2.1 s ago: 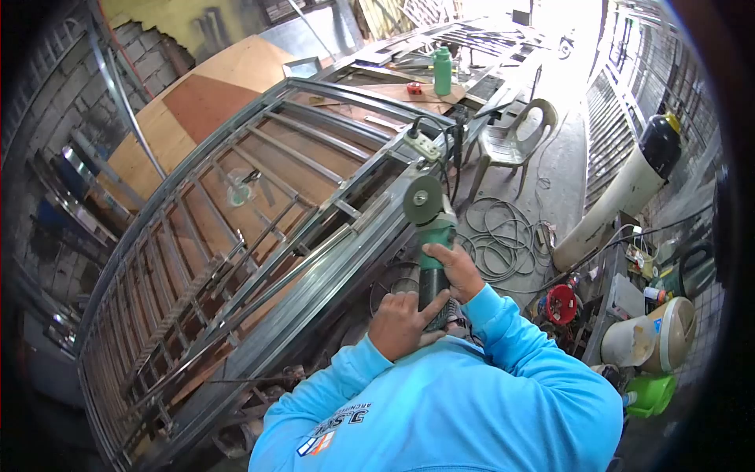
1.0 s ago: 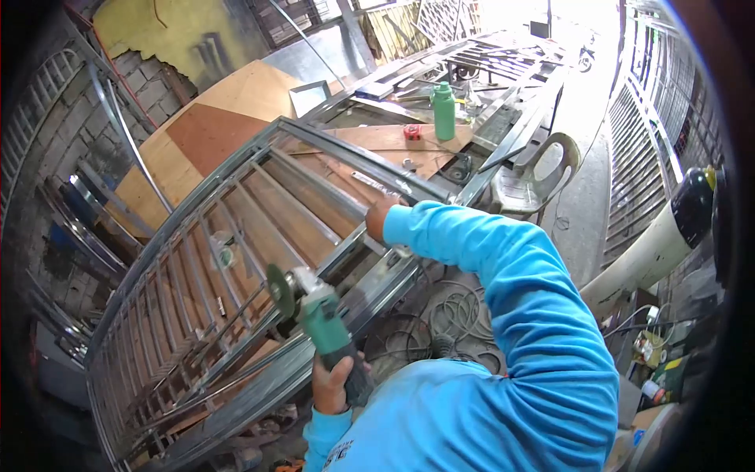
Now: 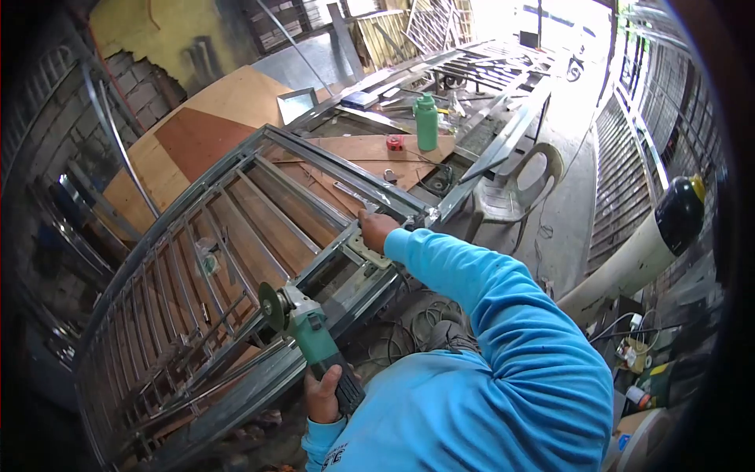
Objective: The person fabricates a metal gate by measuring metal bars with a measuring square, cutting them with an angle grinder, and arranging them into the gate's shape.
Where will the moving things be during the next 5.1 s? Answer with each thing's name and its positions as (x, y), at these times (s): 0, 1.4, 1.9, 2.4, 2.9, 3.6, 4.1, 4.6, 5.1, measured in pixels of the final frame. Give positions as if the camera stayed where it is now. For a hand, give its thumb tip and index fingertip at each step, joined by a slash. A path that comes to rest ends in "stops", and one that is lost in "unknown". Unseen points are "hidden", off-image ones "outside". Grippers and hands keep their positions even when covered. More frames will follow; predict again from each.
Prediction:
green angle grinder: (311, 335) (405, 139) (387, 155) stops
green water bottle: (426, 124) (426, 124) (426, 124) (426, 121) (446, 121) (482, 239) (463, 293) (427, 290) (485, 262)
left hand: (336, 368)/(336, 359) (468, 198)/(450, 182) (447, 220)/(423, 223) (437, 214)/(417, 217) (451, 190)/(434, 189) (489, 223)/(489, 194) (481, 278)/(457, 260) (421, 278)/(398, 282) (454, 445)/(436, 428)
right hand: (368, 229)/(366, 222) (410, 147)/(413, 153) (390, 165)/(398, 164) (422, 115)/(440, 105) (446, 112)/(457, 101) (507, 249)/(479, 205) (491, 308)/(466, 257) (459, 310)/(438, 248) (480, 283)/(535, 188)

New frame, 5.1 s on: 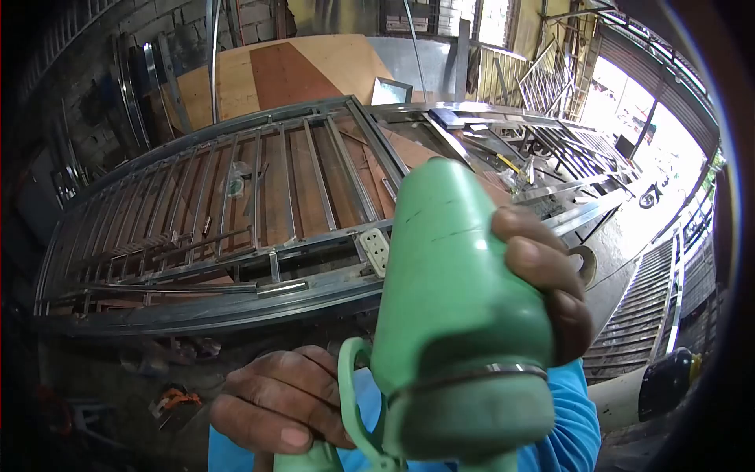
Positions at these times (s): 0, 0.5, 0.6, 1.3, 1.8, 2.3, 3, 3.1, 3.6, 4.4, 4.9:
green water bottle: (458, 319) (590, 247) (637, 211) hidden hidden hidden (472, 288) (479, 283) (515, 217) (492, 178) (490, 170)
short steel tube: (281, 287) (281, 287) (281, 287) hidden hidden hidden hidden hidden hidden (295, 306) (282, 304)
left hand: (302, 458)/(295, 430) outside unknown
right hand: (437, 334)/(539, 271) (496, 358)/(660, 299) (532, 334)/(707, 259) unknown

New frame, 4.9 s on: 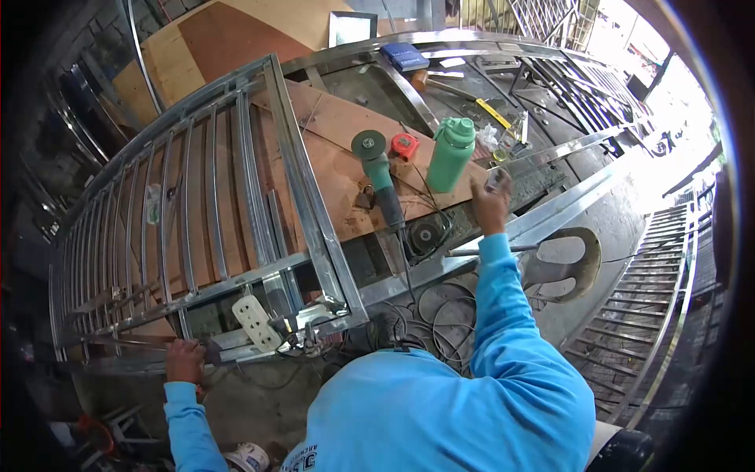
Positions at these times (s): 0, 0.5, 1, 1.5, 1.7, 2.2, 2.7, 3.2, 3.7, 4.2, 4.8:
short steel tube: (208, 346) (178, 349) (194, 358) (177, 393) (310, 453) (521, 219) (475, 123) (494, 116) stops
left hand: (199, 358)/(202, 352) (170, 360)/(165, 357) (187, 379)/(185, 370) (143, 414)/(134, 396) (265, 461)/(256, 422) (524, 192)/(518, 186) (478, 109)/(468, 106) (488, 107)/(483, 101) (492, 117)/(489, 117) stops
right hand: (475, 180)/(498, 171) (508, 213)/(517, 209) (515, 270)/(503, 249) (555, 342)/(569, 332) (563, 313)/(574, 302) (570, 204)/(576, 198) (553, 192)/(559, 186) stops

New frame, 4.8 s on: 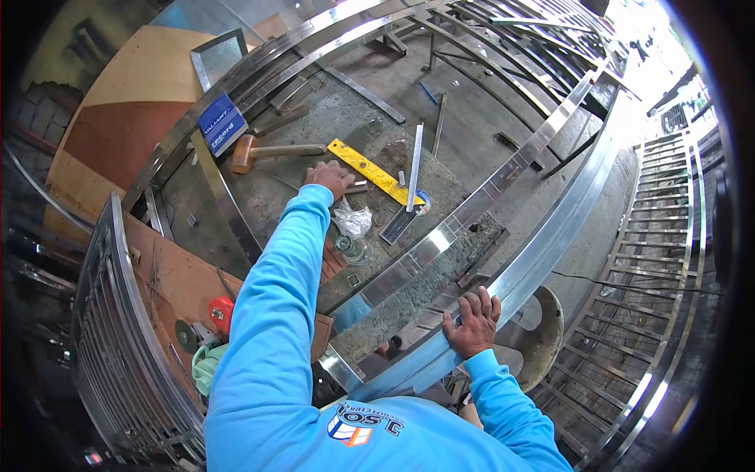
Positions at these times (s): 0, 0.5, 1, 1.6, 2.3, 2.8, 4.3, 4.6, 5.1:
short steel tube: (352, 186) (348, 181) (351, 178) (358, 204) (338, 189) (350, 182) (351, 179) (324, 162) outside
left hand: (351, 182)/(343, 175) (354, 173)/(340, 159) (348, 184)/(349, 175) (354, 219)/(352, 199) (338, 199)/(335, 187) (346, 176)/(338, 167) (353, 191)/(349, 174) (336, 163)/(328, 158) outside/(235, 463)

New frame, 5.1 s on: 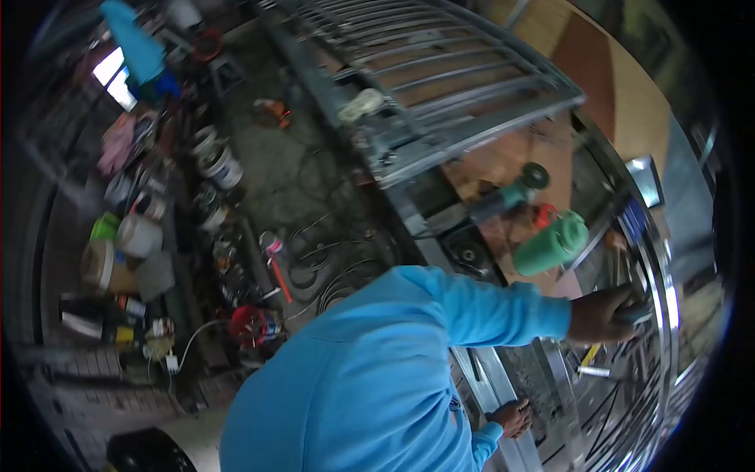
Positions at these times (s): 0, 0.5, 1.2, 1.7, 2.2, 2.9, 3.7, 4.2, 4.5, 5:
short steel tube: (635, 314) (302, 216) hidden hidden hidden hidden (264, 229) (240, 200) (218, 177) (207, 148)
left hand: (629, 330)/(634, 306) (304, 215)/(303, 217) (241, 257)/(242, 268) (238, 295)/(240, 290) (239, 258)/(236, 265) (253, 285)/(248, 288) (268, 230)/(257, 230) (236, 171)/(243, 180) (205, 160)/(222, 165) (198, 137)/(210, 139)
right hand: (527, 401)/(531, 407) (481, 356)/(490, 352) (372, 273)/(373, 269) (344, 248)/(353, 247) (357, 252)/(367, 247) (346, 257)/(363, 251) (375, 281)/(391, 275) (365, 261)/(380, 254) (346, 249)/(357, 242) (295, 205)/(309, 203)

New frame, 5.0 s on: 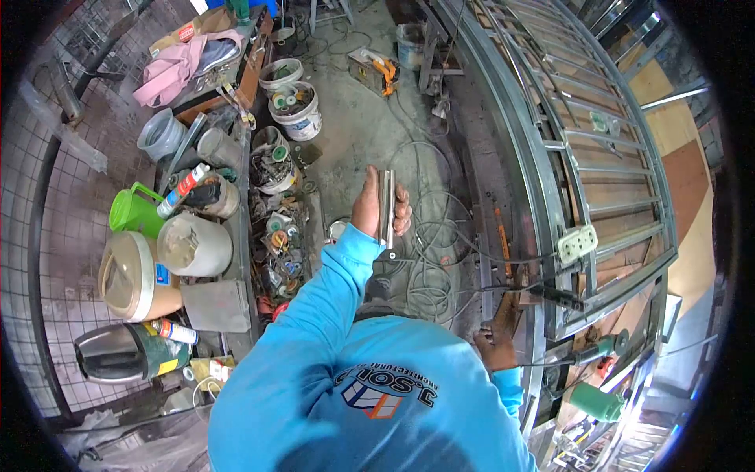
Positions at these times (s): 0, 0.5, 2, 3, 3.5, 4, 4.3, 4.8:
short steel tube: (386, 209) (359, 178) (426, 293) (499, 462) outside outside outside outside
left hand: (366, 169)/(398, 198) (355, 142)/(370, 167) (430, 312)/(424, 302) (490, 466)/(497, 459) outside outside outside outside
right hand: (478, 336)/(486, 330) (457, 300)/(469, 292) (459, 314)/(478, 293) outside outside outside outside outside

